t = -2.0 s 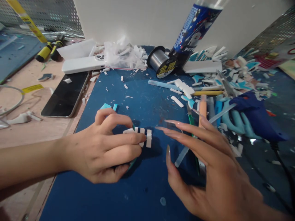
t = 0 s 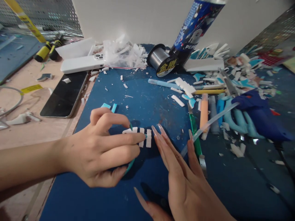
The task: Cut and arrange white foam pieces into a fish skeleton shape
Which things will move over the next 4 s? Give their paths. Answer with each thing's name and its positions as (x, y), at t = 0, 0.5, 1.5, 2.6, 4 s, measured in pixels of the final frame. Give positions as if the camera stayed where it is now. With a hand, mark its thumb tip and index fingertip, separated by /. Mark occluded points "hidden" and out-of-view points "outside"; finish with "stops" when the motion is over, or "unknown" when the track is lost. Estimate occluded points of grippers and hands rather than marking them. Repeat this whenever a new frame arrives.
left hand: (124, 161)/(134, 152) (123, 159)/(134, 155) (126, 153)/(134, 137) (128, 148)/(135, 125) (122, 151)/(133, 126)
right hand: (148, 184)/(157, 141) (149, 186)/(157, 142) (154, 182)/(164, 142) (158, 148)/(163, 121) (157, 151)/(162, 123)

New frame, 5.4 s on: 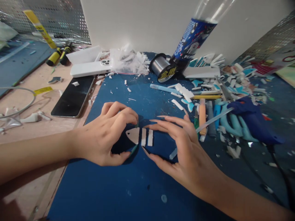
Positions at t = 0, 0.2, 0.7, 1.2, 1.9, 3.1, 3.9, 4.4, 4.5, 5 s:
blue hot glue gun: (252, 119) (252, 119) (252, 119) (252, 119) (252, 119) (267, 114) (253, 113) (271, 109) outside outside
short white foam strip with blue backing: hidden hidden hidden hidden (113, 106) (124, 102) (161, 101) (186, 101) (175, 99) (149, 107)
left hand: (128, 148)/(137, 128) (128, 147)/(136, 127) (128, 146)/(136, 126) (128, 146)/(135, 126) (114, 120)/(110, 103) (124, 107)/(116, 112) (207, 108)/(206, 108) (202, 109)/(200, 97) (189, 108)/(186, 95) (157, 119)/(155, 104)
right hand: (153, 147)/(153, 124) (154, 148)/(156, 123) (160, 149)/(162, 124) (161, 150)/(163, 124) (167, 146)/(171, 119) (252, 123)/(275, 114) (247, 124)/(251, 117) (257, 115)/(263, 111) (291, 106)/(286, 114) (254, 136)/(280, 175)

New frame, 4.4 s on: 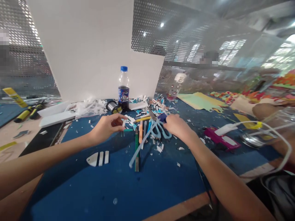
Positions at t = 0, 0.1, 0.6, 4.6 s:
blue hot glue gun: (163, 118) (169, 113) (146, 124) (135, 141)
short white foam strip with blue backing: (124, 124) (117, 124) (101, 134) (104, 139)
left hand: (125, 127)/(126, 121) (119, 128)/(120, 121) (104, 139)/(105, 130) (107, 147)/(106, 135)
right hand: (161, 123)/(164, 120) (165, 116)/(168, 120) (134, 133)/(148, 146) (125, 149)/(128, 154)

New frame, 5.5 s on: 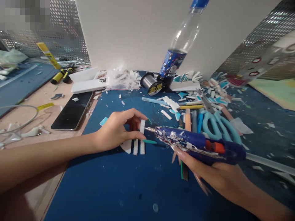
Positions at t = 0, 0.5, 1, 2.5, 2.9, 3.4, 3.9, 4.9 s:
blue hot glue gun: (199, 146) (227, 124) (227, 119) (236, 125) stops
short white foam strip with blue backing: (142, 126) (139, 120) (140, 123) (142, 128) (142, 129) (154, 134) (152, 138) (153, 137)
left hand: (147, 138)/(146, 121) (143, 126)/(140, 115) (145, 127)/(139, 116) (144, 139)/(151, 117) (145, 141)/(150, 120) (143, 164)/(140, 143) (141, 168)/(138, 154) (139, 165)/(148, 144)
right hand: (177, 151)/(175, 153) (206, 122)/(216, 125) (212, 130)/(232, 112) (146, 110)/(151, 133) (141, 112)/(150, 134) (152, 122)/(165, 138) (150, 127)/(165, 140) (161, 150)/(165, 122)

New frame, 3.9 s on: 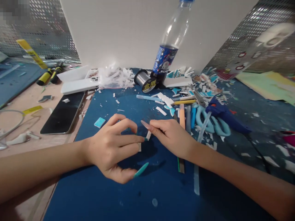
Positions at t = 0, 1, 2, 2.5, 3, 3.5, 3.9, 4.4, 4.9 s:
short white foam strip with blue backing: (148, 135) (149, 134) (147, 136) (146, 138) (145, 139) (145, 142) stops
left hand: (139, 166)/(135, 152) (136, 162)/(144, 141) (132, 153)/(134, 135) stops
right hand: (145, 124)/(161, 135) (157, 146)/(160, 118) (153, 145)/(153, 126) (155, 146)/(153, 124) (155, 145)/(152, 125) (155, 146)/(150, 126) stops

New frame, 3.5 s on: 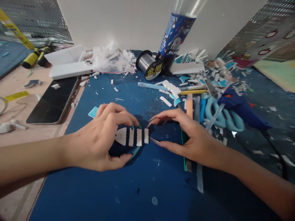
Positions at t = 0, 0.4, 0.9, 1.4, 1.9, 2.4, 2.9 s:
left hand: (129, 148)/(132, 129) (130, 148)/(132, 128) (130, 146)/(133, 128) (130, 147)/(134, 129) (128, 152)/(131, 140) (127, 158)/(127, 157) (126, 159)/(128, 156)
right hand: (158, 141)/(153, 118) (157, 142)/(153, 120) (157, 142)/(152, 119) (157, 143)/(152, 120) (164, 140)/(162, 119) (160, 141)/(162, 127) (162, 141)/(161, 124)

